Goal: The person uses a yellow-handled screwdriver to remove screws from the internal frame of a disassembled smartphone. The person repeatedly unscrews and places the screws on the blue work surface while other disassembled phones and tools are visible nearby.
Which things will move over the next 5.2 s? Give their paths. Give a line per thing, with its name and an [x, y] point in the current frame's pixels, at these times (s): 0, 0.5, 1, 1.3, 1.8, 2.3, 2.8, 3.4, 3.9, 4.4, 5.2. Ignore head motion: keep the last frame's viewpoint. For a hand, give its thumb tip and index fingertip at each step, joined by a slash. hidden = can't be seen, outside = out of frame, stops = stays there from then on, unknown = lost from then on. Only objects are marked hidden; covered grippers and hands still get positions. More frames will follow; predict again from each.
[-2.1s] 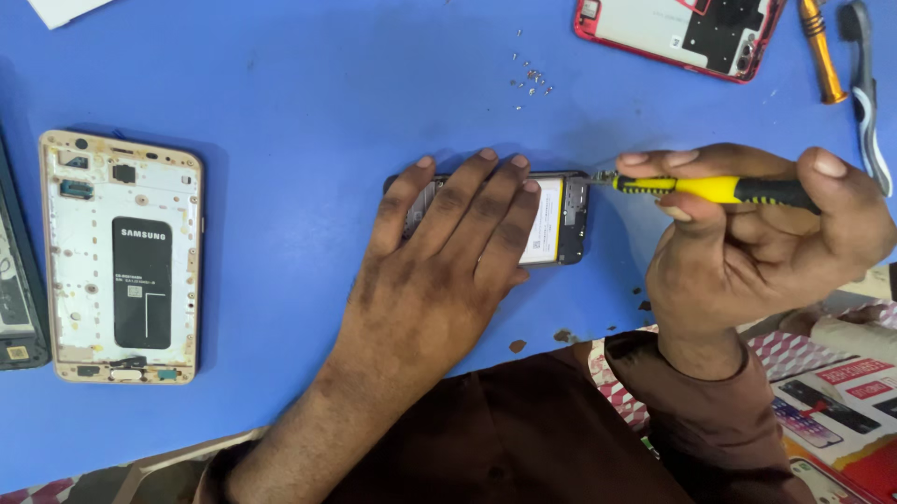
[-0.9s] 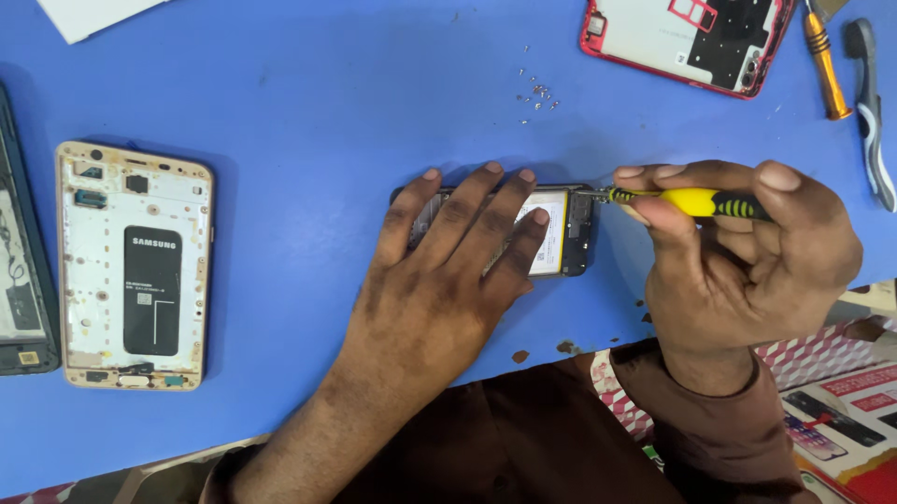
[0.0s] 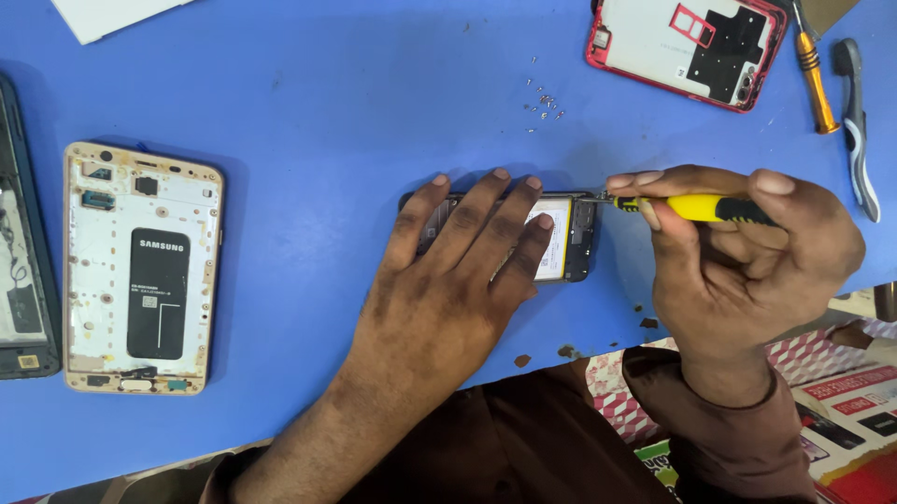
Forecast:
yellow and black screwdriver: [694, 207] [677, 212] [675, 212] [685, 206] [678, 208] [672, 218] [680, 207] [683, 206] [675, 208] [673, 201] [677, 197]
left hand: [534, 293]/[531, 230] [531, 287]/[532, 225] [538, 288]/[534, 224] [536, 290]/[532, 225] [533, 281]/[534, 225] stops
right hand: [660, 194]/[760, 152] [630, 211]/[742, 183] [615, 235]/[736, 189] [652, 204]/[739, 184] [631, 207]/[728, 177] [649, 191]/[701, 173] [635, 201]/[742, 169] [645, 199]/[745, 165] [645, 199]/[737, 168] [632, 206]/[711, 172] [638, 208]/[727, 169]

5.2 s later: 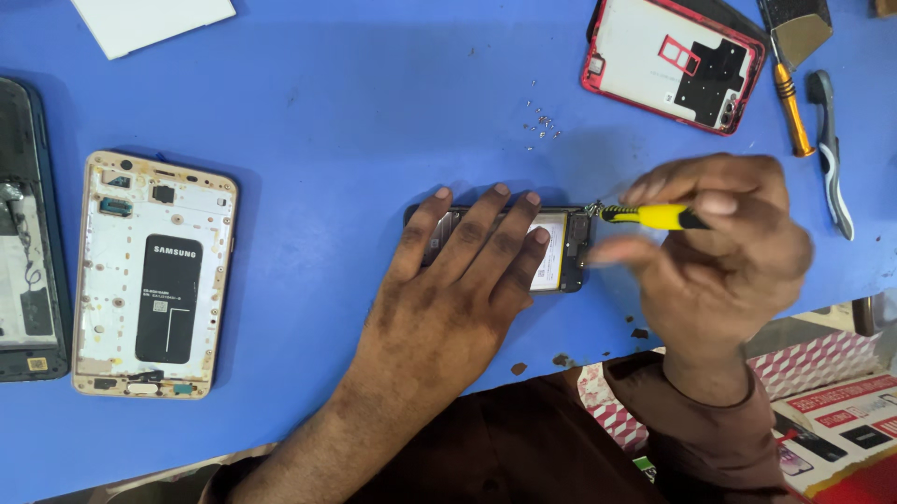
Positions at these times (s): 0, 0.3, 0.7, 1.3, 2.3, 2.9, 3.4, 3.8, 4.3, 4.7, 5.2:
yellow and black screwdriver: [660, 216] [661, 218] [664, 213] [661, 209] [736, 230] [739, 244] [738, 250] [747, 254] [689, 294] [691, 284] [662, 291]
left hand: [522, 290]/[526, 237] [529, 302]/[526, 238] [529, 309]/[530, 239] [533, 306]/[535, 239] [547, 249]/[542, 228] [545, 255]/[544, 255] [506, 186]/[503, 183] [505, 245]/[501, 209] [531, 326]/[538, 247] [533, 320]/[535, 238] [528, 317]/[529, 237]
right hand: [625, 225]/[704, 190] [612, 249]/[715, 188] [619, 227]/[710, 175] [611, 231]/[716, 164] [691, 223]/[832, 205] [702, 241]/[832, 221] [697, 239]/[827, 220] [705, 249]/[833, 238] [649, 275]/[785, 287] [653, 270]/[772, 279] [616, 276]/[726, 277]

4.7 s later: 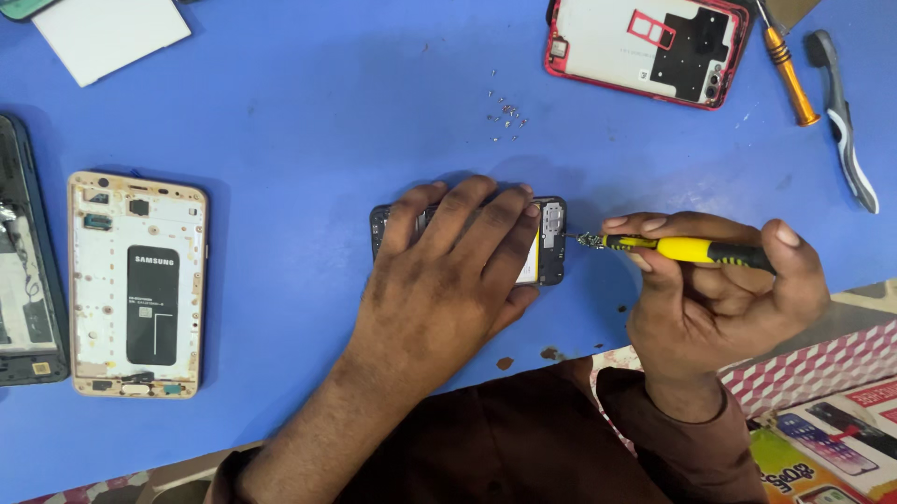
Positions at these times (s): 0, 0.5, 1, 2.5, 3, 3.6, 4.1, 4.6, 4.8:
yellow and black screwdriver: [684, 249] [654, 257] [656, 233] [636, 243] [622, 246] [624, 243] [626, 237] [625, 258] [640, 246]
left hand: [529, 298]/[525, 213] [525, 294]/[520, 212] [523, 290]/[516, 212] [518, 274]/[506, 228] [513, 265]/[517, 225] [513, 266]/[513, 228] [512, 265]/[517, 222] [518, 261]/[515, 225] [509, 266]/[519, 224]
right hand: [647, 239]/[763, 235] [610, 247]/[714, 234] [626, 229]/[717, 201] [617, 243]/[680, 217] [617, 240]/[666, 214] [606, 245]/[667, 222] [591, 241]/[661, 218] [609, 229]/[619, 227] [611, 252]/[615, 229]

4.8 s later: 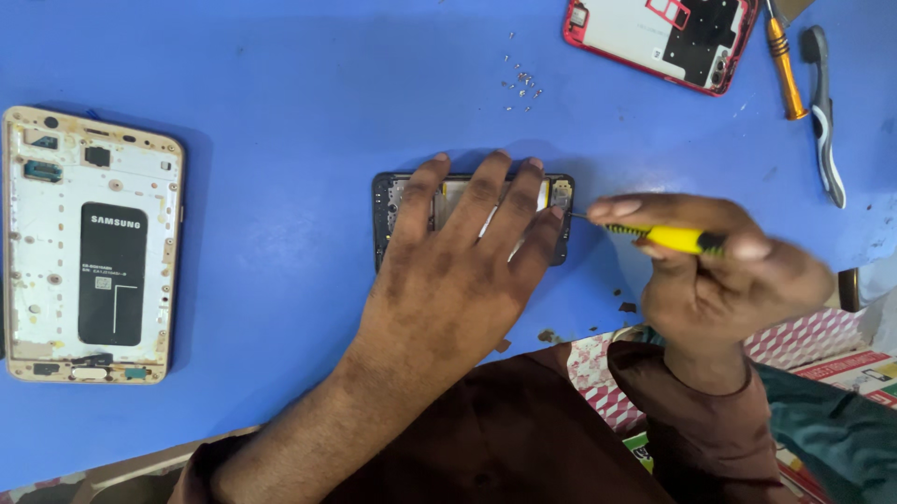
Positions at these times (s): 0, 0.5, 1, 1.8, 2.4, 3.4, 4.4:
yellow and black screwdriver: [676, 239] [749, 261] [712, 266] [709, 265] [669, 251] [678, 246] [665, 246]
right hand: [638, 245]/[654, 221] [716, 240]/[874, 258] [683, 252]/[822, 271] [679, 256]/[817, 259] [628, 239]/[726, 212] [636, 241]/[755, 225] [628, 245]/[726, 226]

